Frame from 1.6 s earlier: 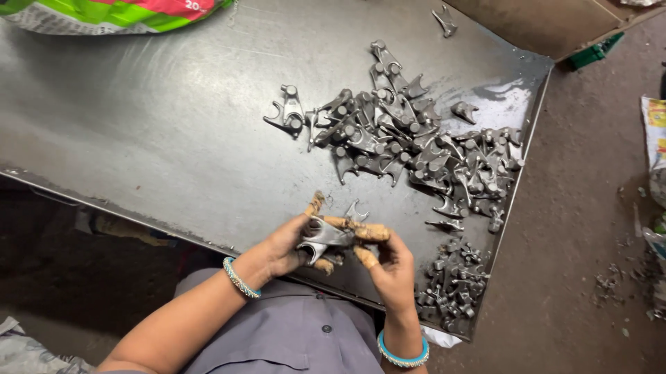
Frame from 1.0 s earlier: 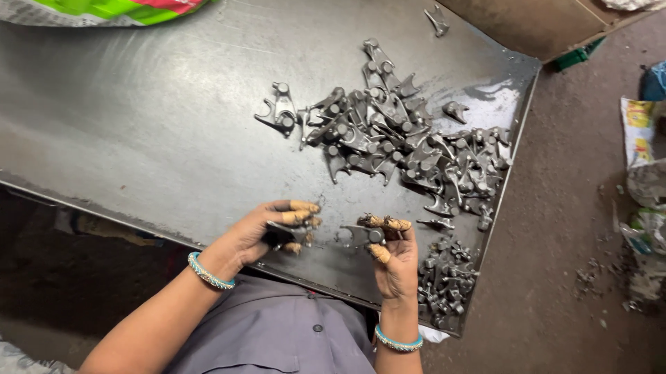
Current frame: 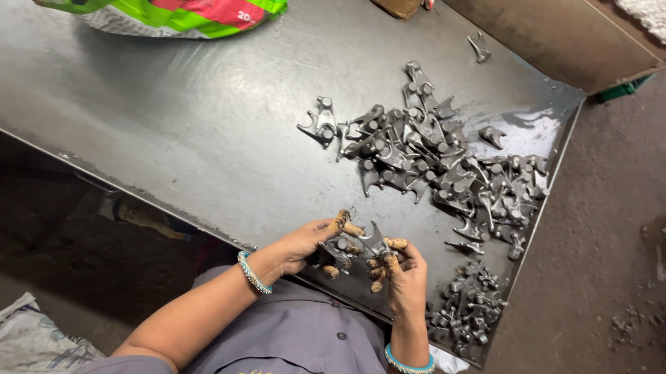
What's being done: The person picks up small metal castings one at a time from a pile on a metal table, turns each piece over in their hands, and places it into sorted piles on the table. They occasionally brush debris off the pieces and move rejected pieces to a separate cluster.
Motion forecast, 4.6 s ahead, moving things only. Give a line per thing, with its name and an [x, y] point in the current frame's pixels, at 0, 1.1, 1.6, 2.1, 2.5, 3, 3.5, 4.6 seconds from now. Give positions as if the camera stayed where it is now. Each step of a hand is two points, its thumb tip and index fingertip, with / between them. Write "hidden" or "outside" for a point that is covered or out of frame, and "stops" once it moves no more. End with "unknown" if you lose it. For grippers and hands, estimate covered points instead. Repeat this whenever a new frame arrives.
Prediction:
bunch of forked metal castings: [338, 252] [97, 73] [60, 59] stops
forked metal casting: [376, 243] [371, 227] [358, 182] [335, 108] [313, 40] [313, 40] [313, 40] [348, 122]
overlapping pair of forked castings: [321, 122] [321, 122] [321, 122] [321, 122] [333, 156] [348, 199] [341, 200] [341, 200]
shiny forked metal casting: hidden hidden hidden hidden [378, 207] [385, 240] [376, 215] hidden
dark forked metal casting: hidden hidden hidden hidden [366, 200] [371, 227] stops
left hand: [342, 223]/[357, 232] [83, 90]/[119, 90] [351, 168]/[351, 173] [376, 14]/outside [334, 186]/[342, 138] [342, 217]/[343, 186] [322, 107]/[313, 81] [340, 85]/[358, 98]
right hand: [386, 251]/[385, 243] [376, 237]/[377, 234] [362, 197]/[378, 179] [375, 173]/[394, 147] [368, 218]/[393, 200] [385, 255]/[404, 250] [374, 228]/[392, 222] [390, 198]/[407, 188]

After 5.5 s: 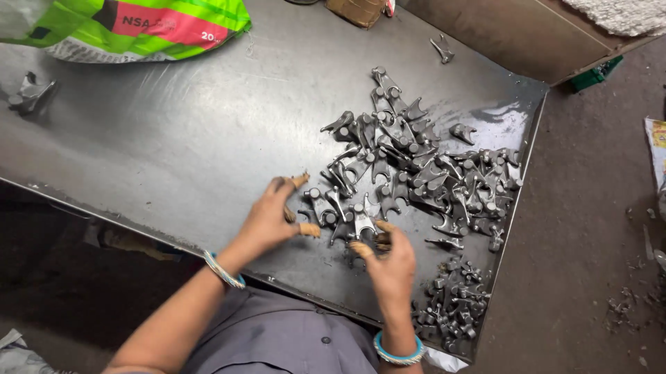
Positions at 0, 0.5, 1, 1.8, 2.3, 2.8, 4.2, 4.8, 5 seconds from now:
shiny forked metal casting: [366, 247] [380, 254] [367, 261] [363, 257] [312, 260] [304, 253] [307, 267] [316, 262] [322, 266]
dark forked metal casting: [342, 231] [342, 231] [342, 231] [342, 231] [342, 231] [340, 257] [320, 249] [326, 248] [325, 253]
bright forked metal casting: [363, 220] [363, 220] [363, 220] [363, 220] [363, 220] [363, 220] [372, 218] [384, 232] [340, 237]
left hand: [308, 229]/[302, 178] [320, 223]/[322, 185] [335, 232]/[345, 239] [341, 233]/[350, 234] [327, 232]/[332, 234] [321, 223]/[323, 226] [313, 216]/[333, 233] [331, 217]/[352, 227] [329, 215]/[357, 231]
right hand: [356, 244]/[381, 225] [374, 266]/[389, 247] [384, 273]/[393, 244] [377, 266]/[370, 263] [375, 236]/[382, 233] [355, 275]/[364, 252] [375, 231]/[388, 222] [399, 243]/[391, 231] [375, 235]/[377, 224]

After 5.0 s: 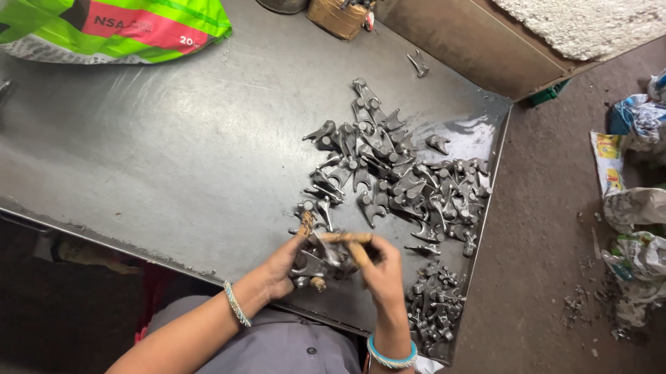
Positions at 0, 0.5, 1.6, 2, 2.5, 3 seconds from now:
shiny forked metal casting: [302, 276] [280, 267] [271, 257] [13, 85] hidden hidden
dark forked metal casting: [310, 266] [289, 255] [279, 247] [22, 79] hidden hidden
bright forked metal casting: [329, 251] [297, 237] [286, 237] [31, 73] hidden hidden
forked metal casting: [371, 208] [376, 212] [291, 228] [37, 71] hidden hidden
dark forked metal casting: [330, 244] [330, 244] [330, 244] [329, 259] [354, 258] [341, 245]
left hand: [309, 224]/[337, 240] [288, 216]/[309, 229] [281, 206]/[311, 207] outside/[22, 43] [266, 195]/[259, 162] [304, 225]/[313, 223]
right hand: [355, 243]/[356, 232] [379, 225]/[392, 210] [344, 233]/[350, 218] [330, 269]/[346, 240] [360, 265]/[362, 253] [347, 252]/[342, 241]

